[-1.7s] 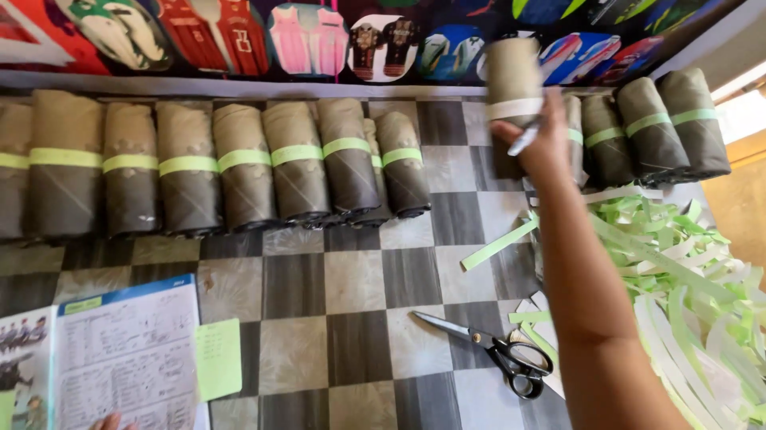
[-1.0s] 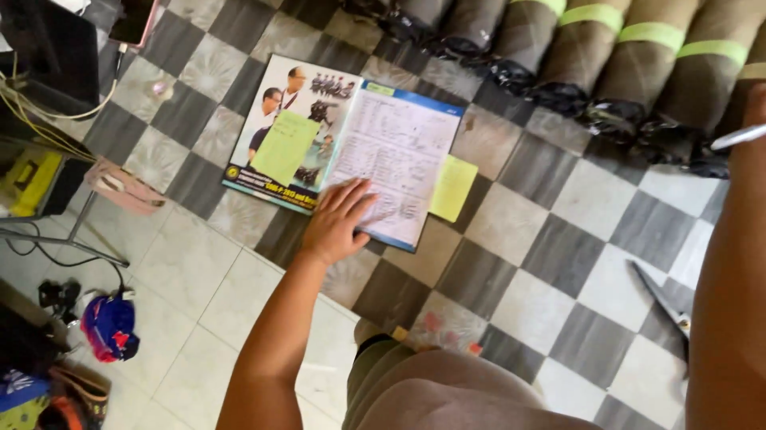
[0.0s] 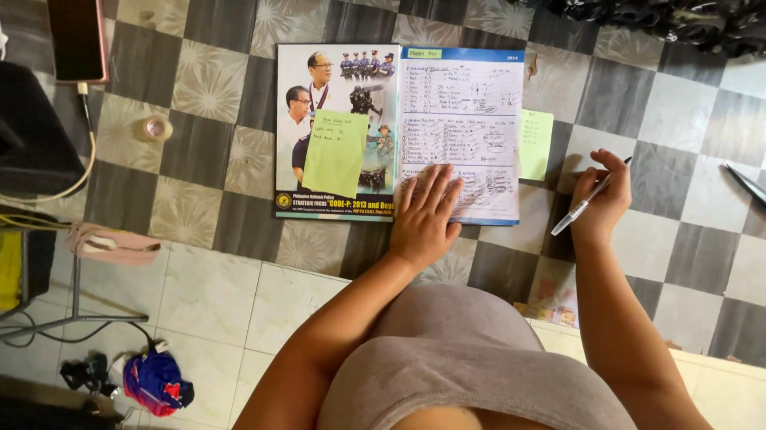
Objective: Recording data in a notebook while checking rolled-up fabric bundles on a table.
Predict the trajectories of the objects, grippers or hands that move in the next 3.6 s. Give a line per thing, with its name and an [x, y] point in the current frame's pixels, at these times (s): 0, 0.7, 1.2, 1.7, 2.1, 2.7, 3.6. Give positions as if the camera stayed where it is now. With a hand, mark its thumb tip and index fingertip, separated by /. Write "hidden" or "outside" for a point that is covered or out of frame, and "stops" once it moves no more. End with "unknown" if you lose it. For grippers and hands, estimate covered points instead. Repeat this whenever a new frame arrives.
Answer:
white pen with black tip: [589, 198] [581, 194] [581, 194] [581, 194] [581, 194] [492, 121] [504, 106]
right hand: [598, 173]/[598, 155] [592, 170]/[590, 152] [592, 170]/[589, 152] [592, 170]/[588, 152] [593, 170]/[588, 152] [442, 107]/[448, 118] [460, 99]/[463, 117]

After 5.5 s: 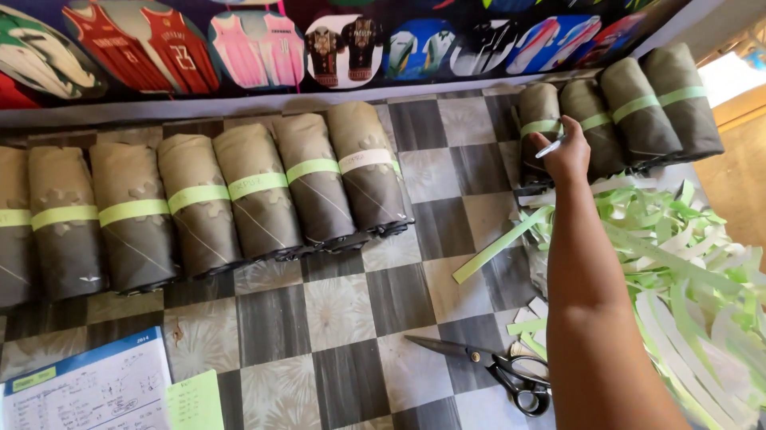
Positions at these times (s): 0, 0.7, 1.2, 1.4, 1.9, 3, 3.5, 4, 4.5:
rolled fabric bundle with green band: [540, 131] [416, 167] [416, 173] [416, 173] hidden hidden hidden hidden hidden
white pen with black tip: [552, 146] [443, 190] [420, 376] outside outside outside outside outside outside
right hand: [531, 137]/[562, 118] [418, 174]/[440, 148] [405, 330]/[404, 319] outside outside outside outside outside outside

